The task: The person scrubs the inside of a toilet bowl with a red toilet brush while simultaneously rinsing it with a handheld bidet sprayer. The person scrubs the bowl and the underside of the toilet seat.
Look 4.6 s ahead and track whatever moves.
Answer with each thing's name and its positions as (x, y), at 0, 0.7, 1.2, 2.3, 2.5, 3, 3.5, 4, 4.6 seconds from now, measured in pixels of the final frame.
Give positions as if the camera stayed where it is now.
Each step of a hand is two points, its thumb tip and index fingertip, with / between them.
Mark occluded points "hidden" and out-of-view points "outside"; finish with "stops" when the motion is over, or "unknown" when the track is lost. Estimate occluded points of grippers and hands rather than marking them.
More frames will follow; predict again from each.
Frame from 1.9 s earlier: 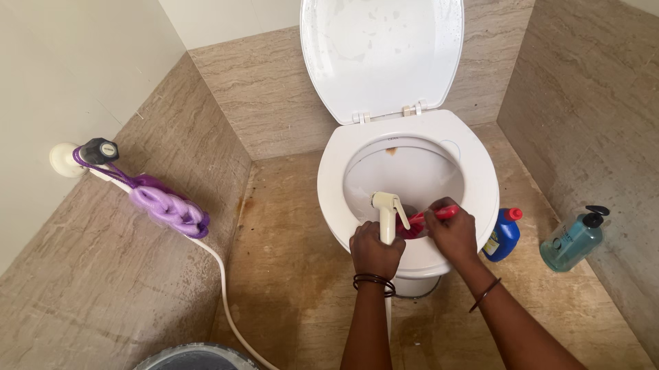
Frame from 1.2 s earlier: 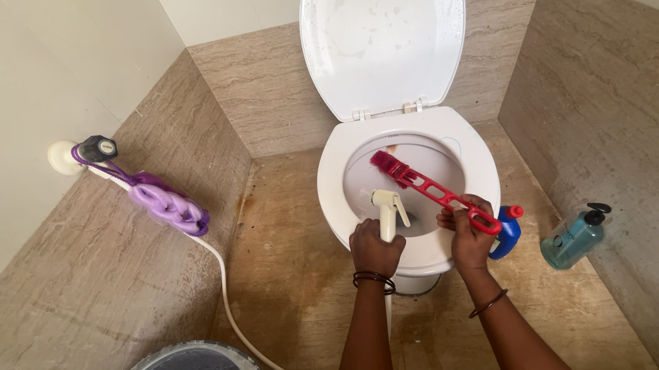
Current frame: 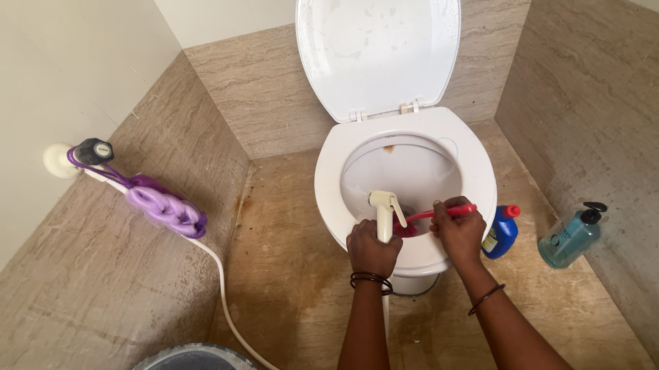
red toilet brush: (426, 215) (428, 213) (424, 214) (426, 201) (424, 222) (411, 225) (430, 203) (442, 166) (430, 213)
right hand: (437, 206)/(441, 210) (439, 211)/(443, 211) (431, 202)/(433, 205) (436, 221)/(441, 217) (432, 216)/(434, 219) (409, 235)/(414, 225) (451, 172)/(444, 188) (494, 139)/(465, 158) (442, 196)/(445, 200)

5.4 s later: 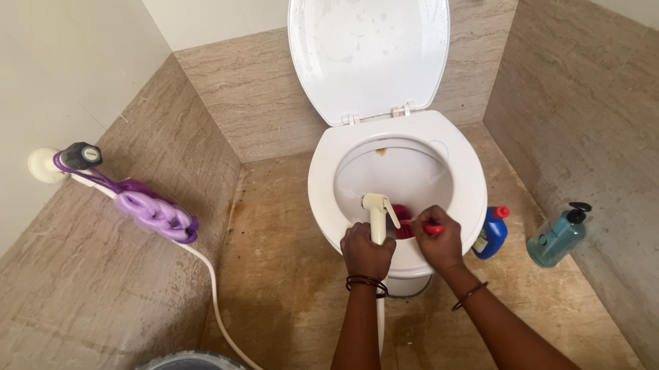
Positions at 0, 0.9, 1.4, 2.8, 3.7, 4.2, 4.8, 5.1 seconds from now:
red toilet brush: (410, 223) (407, 224) (412, 226) (417, 228) (412, 225) (415, 227) (440, 187) (436, 170)
left hand: (388, 239)/(376, 239) (392, 238)/(379, 237) (399, 238)/(387, 238) (405, 234)/(391, 241) (401, 234)/(388, 242) stops
right hand: (413, 220)/(420, 223) (407, 222)/(419, 224) (414, 221)/(422, 216) (406, 225)/(417, 220) (399, 226)/(417, 212) (409, 223)/(413, 220) (450, 166)/(448, 165) (435, 157)/(440, 167)

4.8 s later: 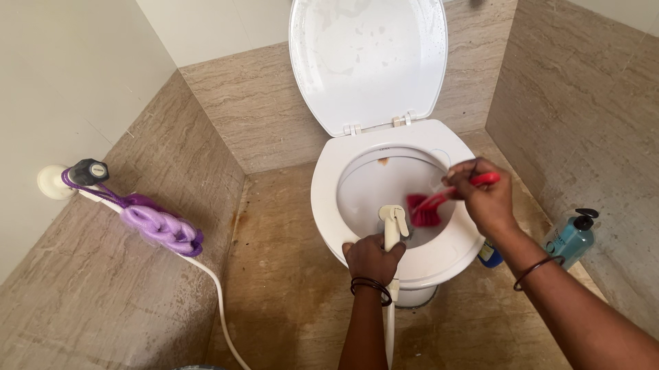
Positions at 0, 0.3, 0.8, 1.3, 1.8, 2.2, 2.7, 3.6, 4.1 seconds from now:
red toilet brush: (445, 195) (440, 178) (425, 229) (438, 165) (424, 221) (415, 232) (412, 228) (425, 174) (424, 201)
right hand: (454, 174)/(452, 173) (439, 166)/(444, 175) (428, 213)/(428, 215) (454, 148)/(457, 151) (423, 210)/(423, 206) (413, 228)/(423, 209) (405, 236)/(413, 226) (471, 163)/(457, 165) (452, 185)/(442, 188)

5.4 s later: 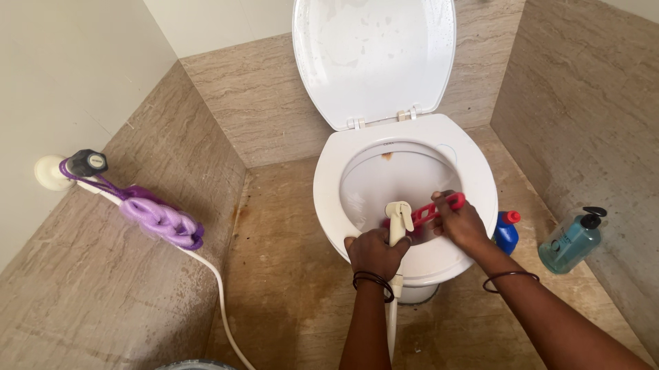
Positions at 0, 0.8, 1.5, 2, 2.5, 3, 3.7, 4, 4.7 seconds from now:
red toilet brush: (425, 213) (431, 200) (428, 195) (450, 202) (444, 223) (463, 200) (428, 223) (420, 231) (423, 214)
right hand: (433, 191)/(433, 205) (455, 174)/(442, 187) (450, 162)/(428, 169) (494, 154)/(456, 151) (448, 182)/(440, 188) (455, 161)/(449, 159) (435, 211)/(444, 207) (421, 231)/(422, 225) (430, 266)/(422, 252)

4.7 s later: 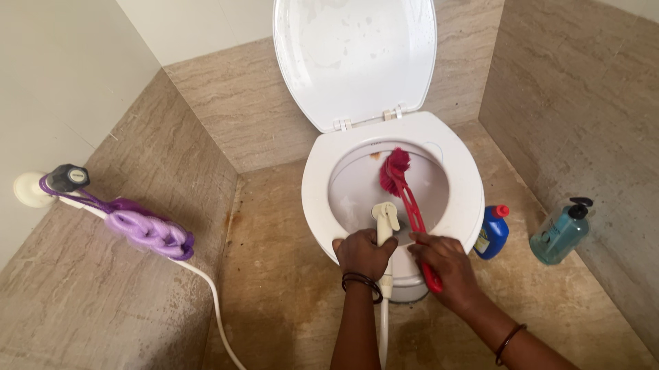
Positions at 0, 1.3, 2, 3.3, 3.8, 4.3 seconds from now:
red toilet brush: (412, 211) (414, 224) (419, 224) (430, 165) (423, 156) (425, 178)
right hand: (420, 262)/(411, 249) (422, 205)/(425, 215) (437, 218)/(435, 214) (407, 124)/(408, 121) (411, 122)/(408, 112) (396, 134)/(394, 127)

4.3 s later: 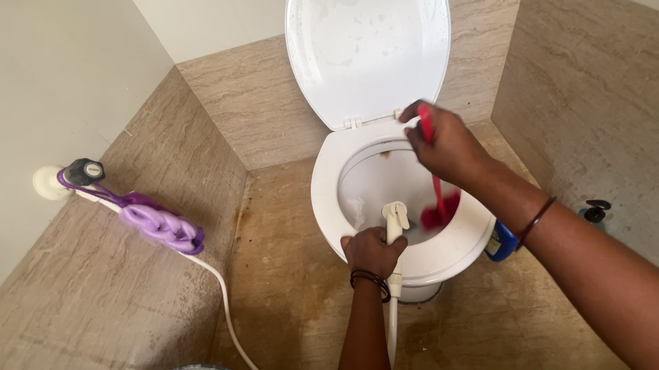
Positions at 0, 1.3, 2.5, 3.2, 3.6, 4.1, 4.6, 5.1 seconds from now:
red toilet brush: (436, 180) (414, 217) (413, 218) (419, 234) (419, 222) (422, 206) (433, 195) (431, 160)
left hand: (403, 241)/(392, 251) (408, 240)/(393, 247) (417, 244)/(404, 249) (411, 239)/(403, 246) stops
right hand: (406, 135)/(404, 127) (422, 244)/(423, 233) (420, 243)/(422, 228) (419, 243)/(423, 231) (428, 232)/(430, 224) (421, 178)/(414, 177) (442, 151)/(435, 181) (489, 132)/(466, 147)

